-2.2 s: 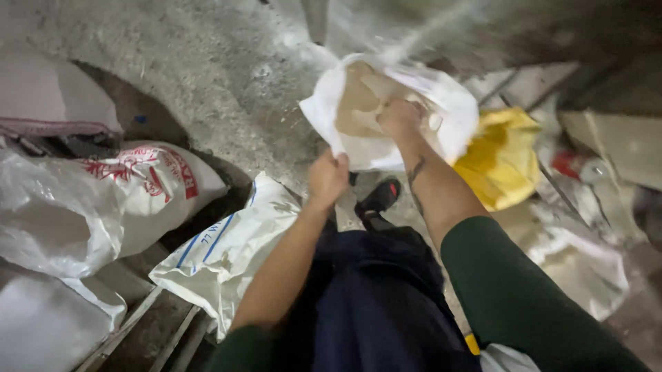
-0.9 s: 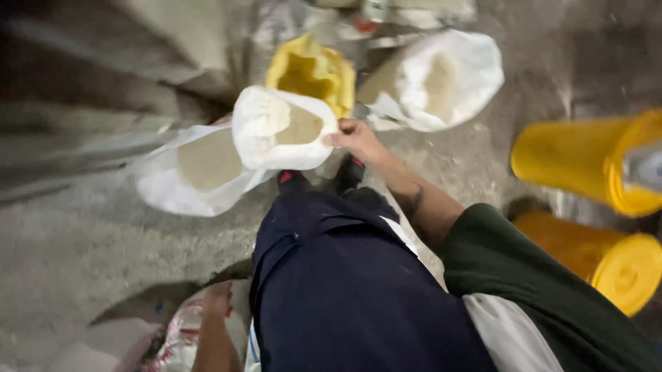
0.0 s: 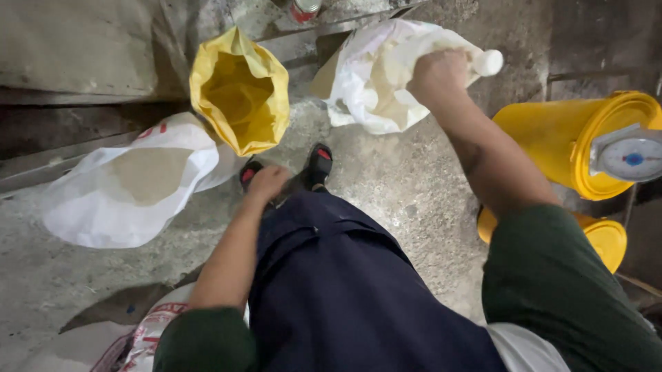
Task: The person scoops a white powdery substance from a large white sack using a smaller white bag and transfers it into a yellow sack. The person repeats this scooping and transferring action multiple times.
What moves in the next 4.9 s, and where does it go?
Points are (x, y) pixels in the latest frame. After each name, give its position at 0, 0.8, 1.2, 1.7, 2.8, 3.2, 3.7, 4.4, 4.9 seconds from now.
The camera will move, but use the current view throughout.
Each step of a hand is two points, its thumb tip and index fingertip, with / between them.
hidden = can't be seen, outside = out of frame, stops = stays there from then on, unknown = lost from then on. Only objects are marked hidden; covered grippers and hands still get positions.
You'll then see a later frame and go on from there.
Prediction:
white plastic jug scoop: (440, 60) (457, 63) (477, 46) (459, 224) (380, 237) (362, 240) (391, 204) (272, 99) (158, 160)
white flour sack with green print: (374, 74) (387, 87) (397, 71) stops
left hand: (287, 172)/(282, 175) (360, 125)/(352, 113) (364, 84)/(349, 74) (263, 180)/(255, 175) (238, 242)/(223, 236) (239, 243)/(222, 239) (224, 266)/(212, 263) (231, 156)/(227, 152) (218, 201)/(216, 193)
right hand: (411, 84)/(426, 78) (432, 79)/(450, 76) (449, 73)/(464, 69) (441, 222)/(447, 220) (389, 245)/(393, 244) (375, 243)/(377, 242) (411, 229)/(403, 237) (270, 142)/(285, 141) (152, 188)/(156, 178)

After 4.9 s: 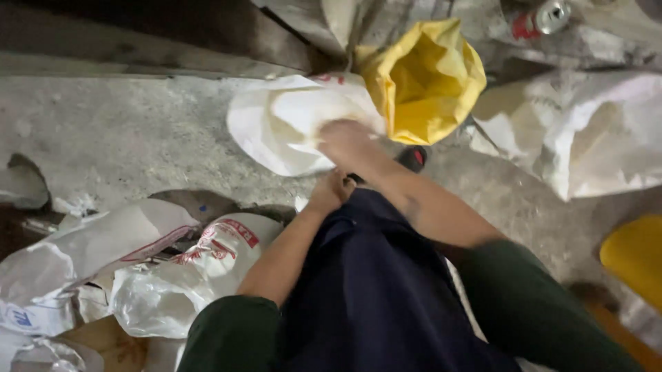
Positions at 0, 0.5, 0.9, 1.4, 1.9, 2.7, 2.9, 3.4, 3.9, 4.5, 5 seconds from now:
white plastic jug scoop: (316, 119) (302, 120) (291, 122) (291, 122) hidden hidden hidden hidden hidden hidden hidden
yellow sack with green stripe: (424, 83) (407, 90) (379, 97) (386, 94) (402, 105) (377, 100) (371, 115) (414, 195) (556, 349) outside outside
left hand: (351, 180)/(350, 171) (399, 143)/(392, 128) (410, 71)/(391, 61) (388, 89)/(386, 88) (377, 87)/(370, 61) (375, 83)/(369, 63) (364, 115)/(362, 102) (448, 193)/(450, 186) outside outside outside
right hand: (321, 147)/(325, 140) (447, 97)/(499, 73) (419, 91)/(420, 92) (422, 101)/(417, 104) (458, 118)/(479, 120) (427, 126)/(432, 131) (422, 146)/(422, 152) (490, 278)/(490, 269) outside outside outside

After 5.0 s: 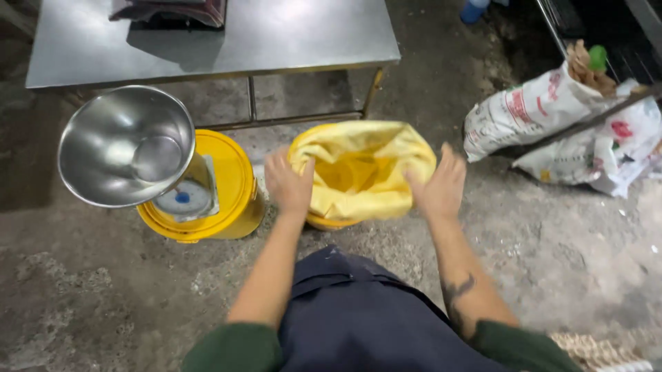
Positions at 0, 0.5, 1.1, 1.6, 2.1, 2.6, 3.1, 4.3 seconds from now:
yellow sack with green stripe: (360, 170) (352, 147) (360, 162) (348, 163) (343, 167) (345, 166) (351, 167) (349, 153)
left hand: (312, 161)/(291, 150) (328, 132)/(332, 127) (302, 142)/(293, 130) (337, 126)/(345, 136) (317, 153)/(296, 146) (287, 155)/(293, 150) (316, 131)/(323, 134) (327, 133)/(321, 136)
right hand: (409, 171)/(446, 146) (383, 129)/(372, 126) (427, 142)/(443, 142) (371, 152)/(381, 139) (379, 163)/(385, 161) (412, 144)/(409, 144) (351, 199)/(361, 200) (356, 179)/(358, 163)

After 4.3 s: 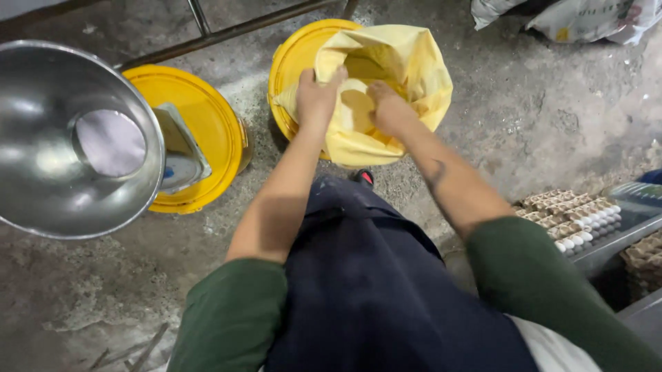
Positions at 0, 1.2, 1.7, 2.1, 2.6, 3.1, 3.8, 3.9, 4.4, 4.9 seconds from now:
yellow sack with green stripe: (372, 95) (379, 73) (380, 68) (376, 65) (373, 90) (367, 81) (358, 91) (358, 90) (340, 91) (340, 91)
cream-white plastic jug scoop: (357, 103) (404, 65) (395, 72) (388, 78) (379, 85) (378, 81) (375, 74) (377, 76) (390, 46) (226, 236)
left hand: (340, 74)/(327, 73) (368, 71)/(358, 70) (374, 70)/(354, 66) (365, 57)/(354, 55) (355, 52)/(344, 58) (361, 51)/(346, 54) (335, 56)/(310, 62) (315, 69)/(298, 72) (303, 318)/(302, 320) (325, 370)/(327, 366)
right hand: (373, 117)/(374, 93) (350, 93)/(363, 91) (347, 84)/(357, 85) (336, 78)/(344, 81) (354, 105)/(364, 92) (335, 85)/(337, 73) (416, 70)/(410, 73) (424, 70)/(416, 71) (449, 55)/(426, 41) (294, 218)/(274, 207)

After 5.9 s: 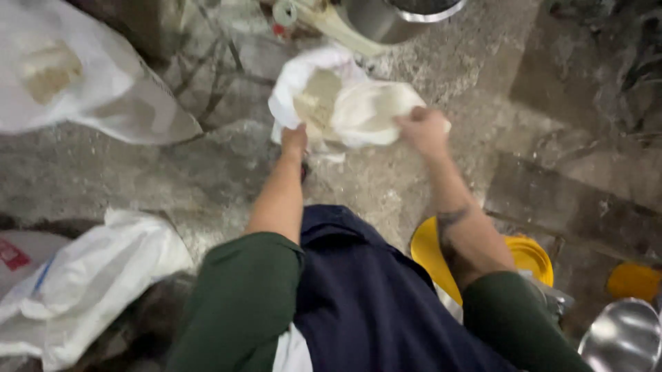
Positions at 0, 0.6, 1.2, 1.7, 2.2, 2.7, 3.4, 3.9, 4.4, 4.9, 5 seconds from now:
cream-white plastic jug scoop: (378, 112) (362, 92) (457, 226) outside outside outside outside outside outside outside outside
left hand: (304, 125)/(294, 129) (314, 130)/(310, 138) (343, 171)/(323, 167) (409, 279)/(393, 270) outside outside outside outside outside outside outside
right hand: (396, 126)/(405, 128) (340, 117)/(350, 114) (455, 260)/(443, 262) outside outside outside outside outside outside outside outside

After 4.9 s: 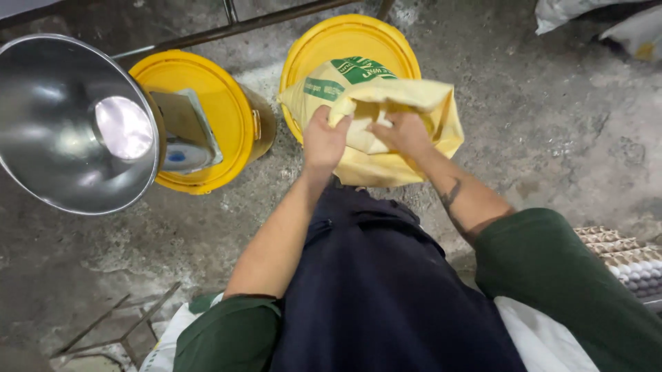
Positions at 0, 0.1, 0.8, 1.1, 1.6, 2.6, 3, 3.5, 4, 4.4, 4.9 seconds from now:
yellow sack with green stripe: (378, 122) (383, 117) (385, 112) (387, 106) (390, 104) (379, 116) (364, 130) (331, 172) (331, 172) hidden hidden
cream-white plastic jug scoop: (372, 132) (390, 122) (389, 117) hidden hidden (395, 95) (403, 74) (296, 96) (124, 329) outside outside
left hand: (350, 114)/(342, 107) (335, 105)/(328, 99) (353, 114)/(346, 107) (395, 101)/(383, 89) (414, 101)/(404, 95) (337, 71)/(320, 78) (302, 94)/(285, 91) (264, 287)/(259, 289) outside/(309, 371) outside outside
right hand: (366, 131)/(384, 129) (370, 122)/(388, 114) (387, 123)/(403, 111) (369, 112)/(374, 103) (380, 102)/(380, 86) (444, 102)/(435, 98) (461, 89)/(445, 70) (372, 119)/(349, 86) (152, 323)/(138, 311) (96, 371)/(98, 371) outside

